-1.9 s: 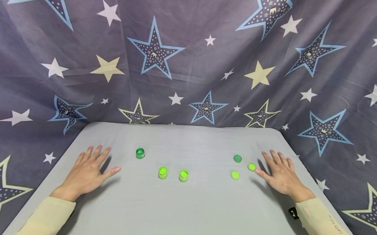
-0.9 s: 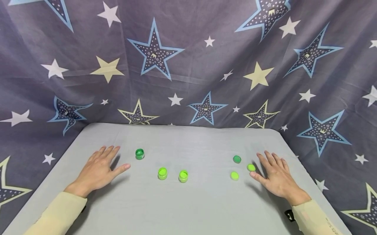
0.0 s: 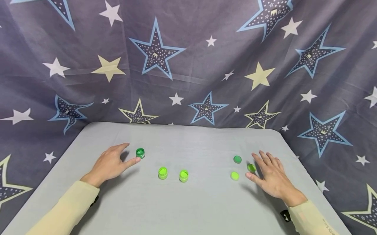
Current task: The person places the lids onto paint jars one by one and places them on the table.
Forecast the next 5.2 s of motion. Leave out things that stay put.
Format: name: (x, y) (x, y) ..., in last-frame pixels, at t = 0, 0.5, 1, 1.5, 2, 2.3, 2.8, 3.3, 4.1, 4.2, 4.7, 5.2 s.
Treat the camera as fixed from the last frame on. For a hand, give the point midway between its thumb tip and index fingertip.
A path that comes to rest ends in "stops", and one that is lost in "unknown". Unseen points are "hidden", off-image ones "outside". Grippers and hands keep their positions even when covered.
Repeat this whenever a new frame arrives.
dark green paint jar: (140, 153) (140, 153) (140, 153) (140, 153) (140, 153) (140, 153) (139, 154) (142, 155) (153, 161) (154, 162) (159, 166) (163, 168)
left hand: (130, 150) (133, 150) (136, 151) (137, 153) (137, 155) (137, 154) (137, 156) (140, 156) (151, 163) (152, 164) (157, 168) (161, 170)

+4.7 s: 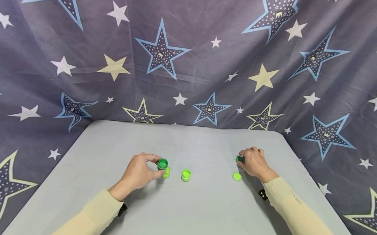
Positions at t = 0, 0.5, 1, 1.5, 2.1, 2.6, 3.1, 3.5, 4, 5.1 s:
dark green paint jar: (163, 164) (167, 167) (172, 171) (175, 174) (179, 176) (182, 179) (185, 181) (188, 183) (192, 185) (196, 188)
dark green jar lid: (240, 159) (240, 159) (239, 159) (239, 159) (235, 161) (231, 163) (227, 166) (223, 169) (218, 173) (205, 181)
left hand: (160, 166) (165, 169) (169, 173) (173, 176) (177, 179) (180, 181) (182, 184) (186, 185) (189, 188) (194, 191)
right hand: (233, 158) (233, 160) (233, 159) (233, 159) (228, 161) (224, 163) (221, 166) (217, 169) (211, 172) (198, 182)

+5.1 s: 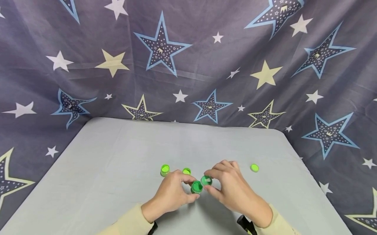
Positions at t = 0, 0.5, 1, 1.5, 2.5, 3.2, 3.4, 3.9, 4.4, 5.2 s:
dark green jar lid: (206, 181) (201, 185) stops
right hand: (199, 182) (193, 187) (191, 188) (191, 188) (194, 190) (195, 189) (196, 189) (195, 188) (192, 184) (192, 187)

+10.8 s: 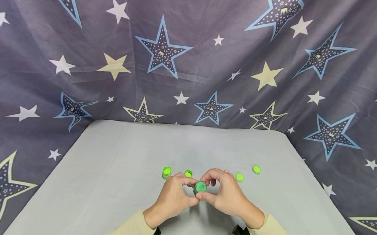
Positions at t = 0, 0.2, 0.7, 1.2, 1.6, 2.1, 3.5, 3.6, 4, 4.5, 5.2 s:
dark green paint jar: (199, 191) (199, 191) (198, 191) (199, 192) (199, 191) (198, 190) (198, 191) (198, 191) (198, 190) (198, 190) (192, 184)
dark green jar lid: (201, 187) (201, 187) (201, 187) (201, 187) (201, 187) (201, 187) (201, 187) (200, 187) (200, 186) (200, 186) (193, 180)
left hand: (196, 191) (196, 191) (196, 191) (195, 191) (195, 191) (196, 191) (196, 191) (196, 192) (196, 192) (196, 191) (190, 183)
right hand: (194, 190) (194, 190) (194, 190) (193, 188) (193, 189) (193, 189) (193, 189) (193, 188) (193, 189) (193, 187) (196, 178)

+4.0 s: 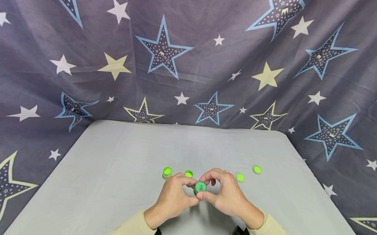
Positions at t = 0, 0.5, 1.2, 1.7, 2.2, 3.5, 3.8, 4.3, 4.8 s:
dark green paint jar: (199, 191) (198, 190) (192, 184) (182, 176) (163, 168) (135, 154) (132, 156) stops
dark green jar lid: (201, 187) (201, 186) (194, 180) (183, 172) (163, 163) (135, 151) (131, 152) stops
left hand: (197, 192) (197, 191) (190, 183) (180, 175) (161, 166) (133, 155) (129, 157) (127, 159) (133, 151)
right hand: (194, 189) (193, 188) (197, 178) (202, 175) (209, 174) (225, 177) (226, 177) unknown

